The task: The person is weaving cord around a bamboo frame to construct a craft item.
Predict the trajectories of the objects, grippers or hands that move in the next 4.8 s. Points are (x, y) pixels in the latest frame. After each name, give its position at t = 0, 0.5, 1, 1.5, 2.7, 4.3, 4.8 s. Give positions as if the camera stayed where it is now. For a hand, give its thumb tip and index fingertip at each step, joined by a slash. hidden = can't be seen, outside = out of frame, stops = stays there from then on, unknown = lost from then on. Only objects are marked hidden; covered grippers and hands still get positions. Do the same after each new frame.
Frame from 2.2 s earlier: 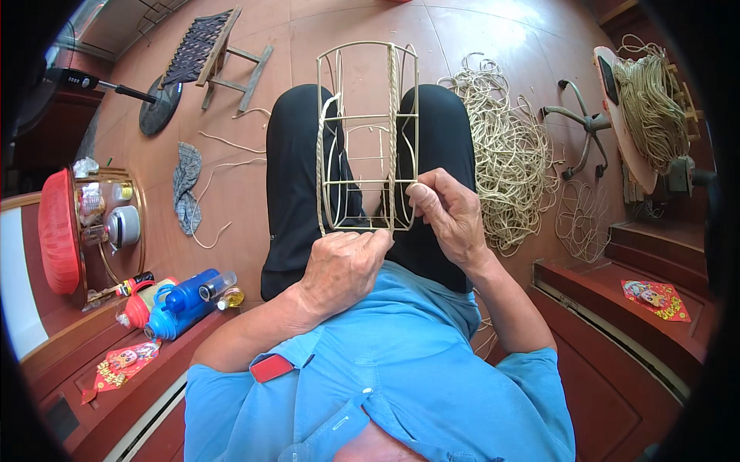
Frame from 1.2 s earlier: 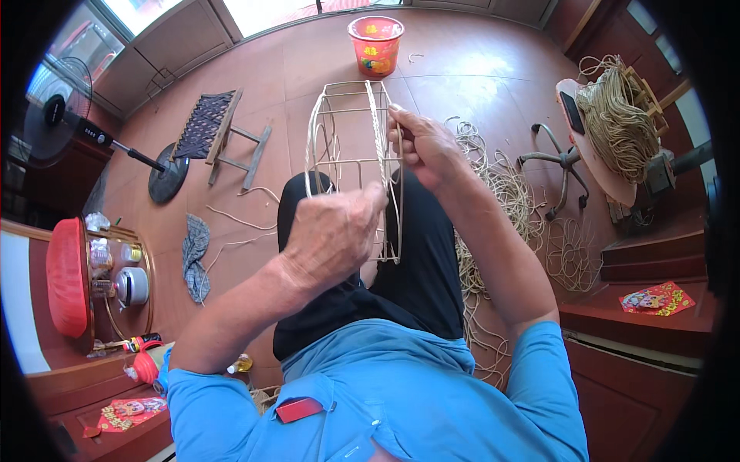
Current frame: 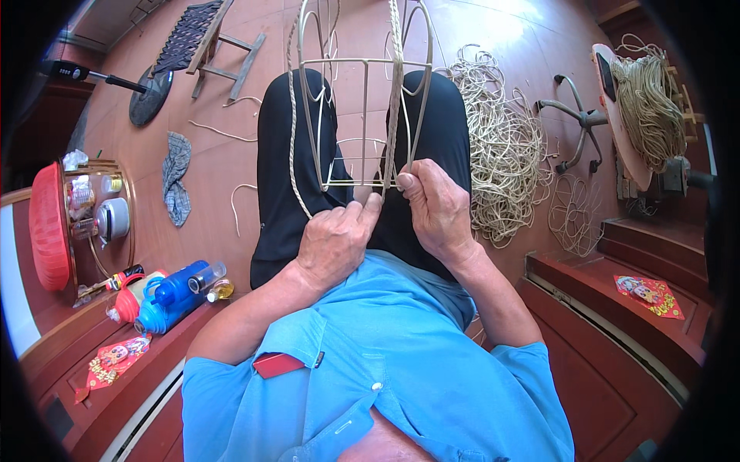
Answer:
beige cage-like basket frame: (363, 87) (354, 59) (357, 57) (362, 66) (362, 74) (357, 75) (368, 78)
beige twisted weaving cord strand: (291, 150) (282, 74) (289, 92) (300, 138) (318, 102) (235, 189) (371, 155)
left hand: (360, 221)/(374, 194) (356, 143)/(381, 108) (350, 133)/(380, 95) (357, 188)/(380, 153) (364, 148)/(382, 122) (23, 214)/(23, 217) (342, 174)/(355, 155)
right hand: (401, 175)/(408, 176) (407, 64)/(415, 88) (431, 61)/(418, 78) (404, 139)/(409, 136) (429, 68)/(420, 77) (380, 116)/(386, 122) (384, 114)/(388, 117)

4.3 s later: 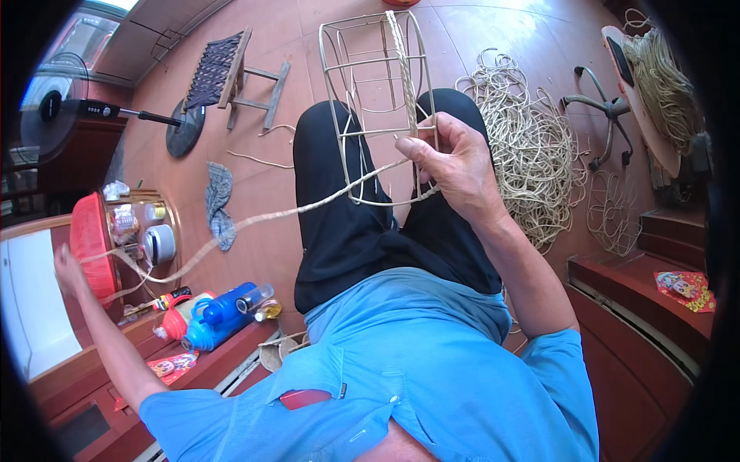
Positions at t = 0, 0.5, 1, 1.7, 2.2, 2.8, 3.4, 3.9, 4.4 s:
beige cage-like basket frame: (377, 104) (387, 105) (381, 106) (383, 100) (386, 107) (386, 106) (389, 95) stops
beige twisted weaving cord strand: (277, 215) (399, 180) (314, 202) (339, 177) (339, 190) (346, 191) (334, 225) (340, 192) (342, 194)
left hand: (65, 240)/(65, 243) (374, 200)/(384, 181) (394, 206)/(397, 199) (418, 215)/(406, 218) (422, 234)/(411, 236) (423, 229)/(422, 235) (182, 285)/(180, 288) (186, 209)/(183, 195) (394, 228)/(401, 196)
right hand: (403, 141)/(410, 145) (406, 139)/(411, 141) (401, 136)/(407, 138) (398, 118)/(408, 124) (436, 190)/(434, 173) (424, 197)/(423, 185) (427, 186)/(428, 181) (422, 182)/(427, 178) (427, 187)/(419, 177)

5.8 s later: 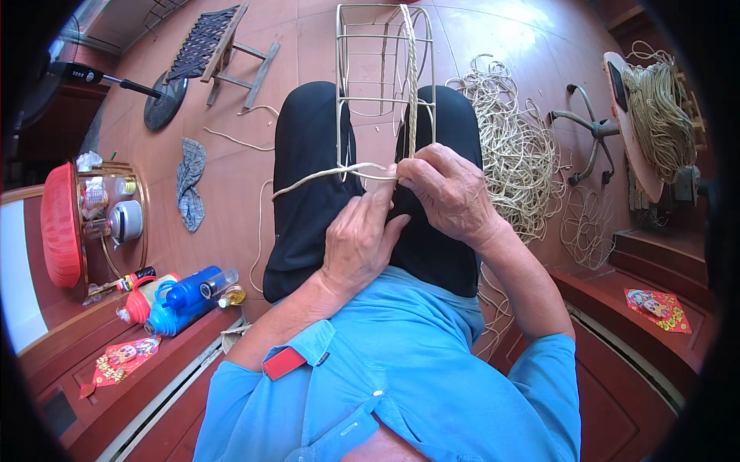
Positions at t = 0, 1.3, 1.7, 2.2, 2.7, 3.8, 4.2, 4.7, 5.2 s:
beige twisted weaving cord strand: (324, 173) (274, 164) (312, 165) (324, 167) (287, 204) (310, 223) (253, 178) (281, 219) (270, 192)
left hand: (395, 213)/(397, 185) (105, 197)/(100, 178) (365, 222)/(366, 183) (392, 235)/(380, 251) (193, 230)/(185, 248) (169, 351)/(153, 327) (93, 189)/(96, 187) (210, 268)/(204, 272) (93, 179)/(87, 161)
right hand: (413, 180)/(406, 169) (390, 174)/(399, 171) (396, 181)/(399, 172) (405, 188)/(401, 179) (385, 191)/(402, 178) (390, 190)/(405, 180) (383, 185)/(402, 179) (393, 181)/(410, 179) (393, 174)/(406, 173)

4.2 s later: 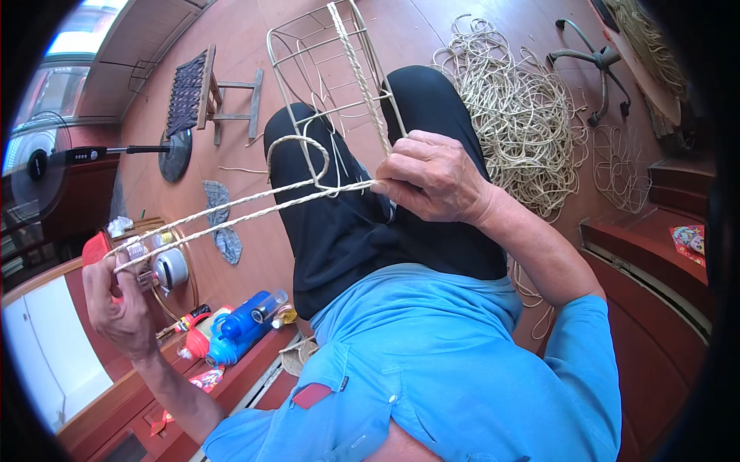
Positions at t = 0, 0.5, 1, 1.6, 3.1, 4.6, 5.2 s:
beige twisted weaving cord strand: (260, 213) (311, 235) (295, 212) (313, 198) (267, 223) (310, 193) (314, 179)
left hand: (122, 263)/(124, 260) (255, 296)/(250, 301) (126, 246)/(115, 232) (365, 229)/(363, 185) (97, 289)/(120, 310) (374, 225)/(365, 183) (377, 243)/(378, 255)
right hand: (377, 188)/(395, 177) (386, 182)/(403, 175) (385, 175)/(398, 170) (391, 181)/(388, 172) (380, 188)/(391, 176) (390, 182)/(381, 172) (387, 191)/(384, 176)

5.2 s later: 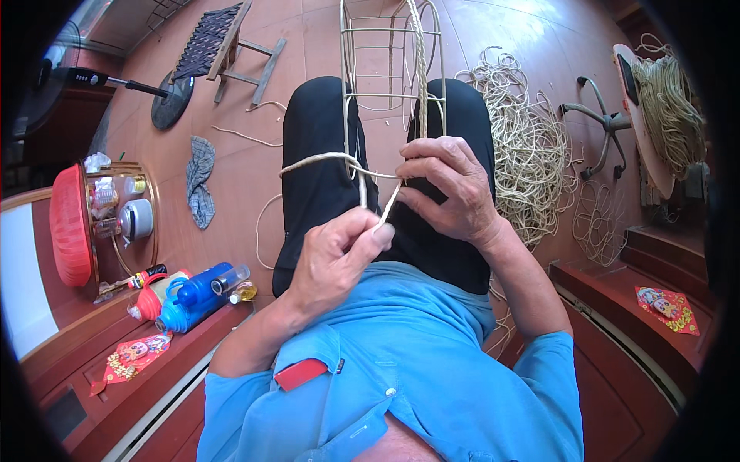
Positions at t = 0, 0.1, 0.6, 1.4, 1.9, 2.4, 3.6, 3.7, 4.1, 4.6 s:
beige twisted weaving cord strand: (335, 155) (349, 185) (249, 206) (329, 177) (332, 162) (337, 187) (317, 208) (284, 193) (243, 187) (269, 208)
left hand: (384, 233)/(379, 246) (353, 249)/(346, 258) (123, 243)/(123, 255) (371, 214)/(373, 182) (396, 211)/(390, 166) (398, 209)/(392, 166) (211, 247)/(225, 259) (105, 228)/(139, 250) (47, 219)/(55, 219) (75, 178)/(76, 168)
right hand: (403, 186)/(406, 170) (401, 184)/(409, 170) (393, 179)/(411, 176) (401, 181)/(401, 172) (403, 180)/(408, 168) (425, 181)/(409, 168) (397, 181)/(405, 171) (396, 179)/(405, 171) stops

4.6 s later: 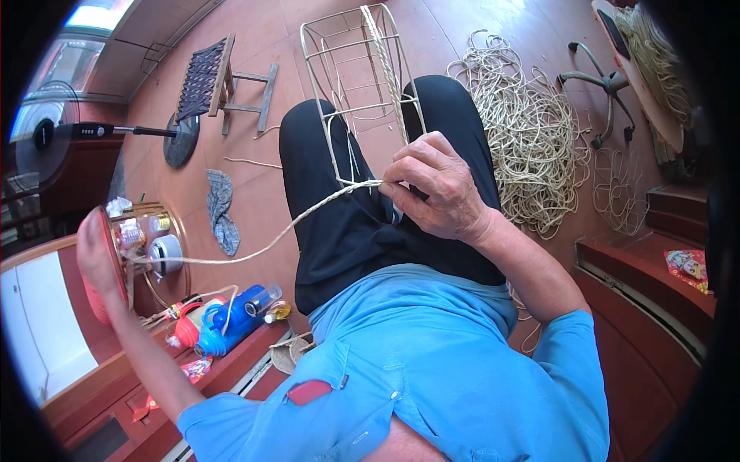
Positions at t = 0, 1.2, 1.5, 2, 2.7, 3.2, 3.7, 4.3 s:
beige cage-like basket frame: (361, 95) (361, 84) (359, 87) (358, 89) (370, 128) (369, 137) (376, 135) (375, 138)
beige twisted weaving cord strand: (283, 233) (371, 147) (369, 147) (369, 147) (372, 174) (357, 121) (355, 113) (363, 118)
left hand: (94, 235)/(93, 225) (361, 127)/(349, 120) (356, 117)/(347, 109) (358, 107)/(347, 103) (347, 122)/(329, 112) (335, 40)/(317, 36) (326, 24)/(307, 22) (340, 48)/(323, 45)
right hand: (385, 185)/(393, 181) (433, 144)/(433, 119) (422, 117)/(417, 112) (404, 116)/(402, 105) (422, 194)/(423, 163) (421, 213)/(421, 181) (426, 211)/(426, 181) (423, 220)/(425, 192)

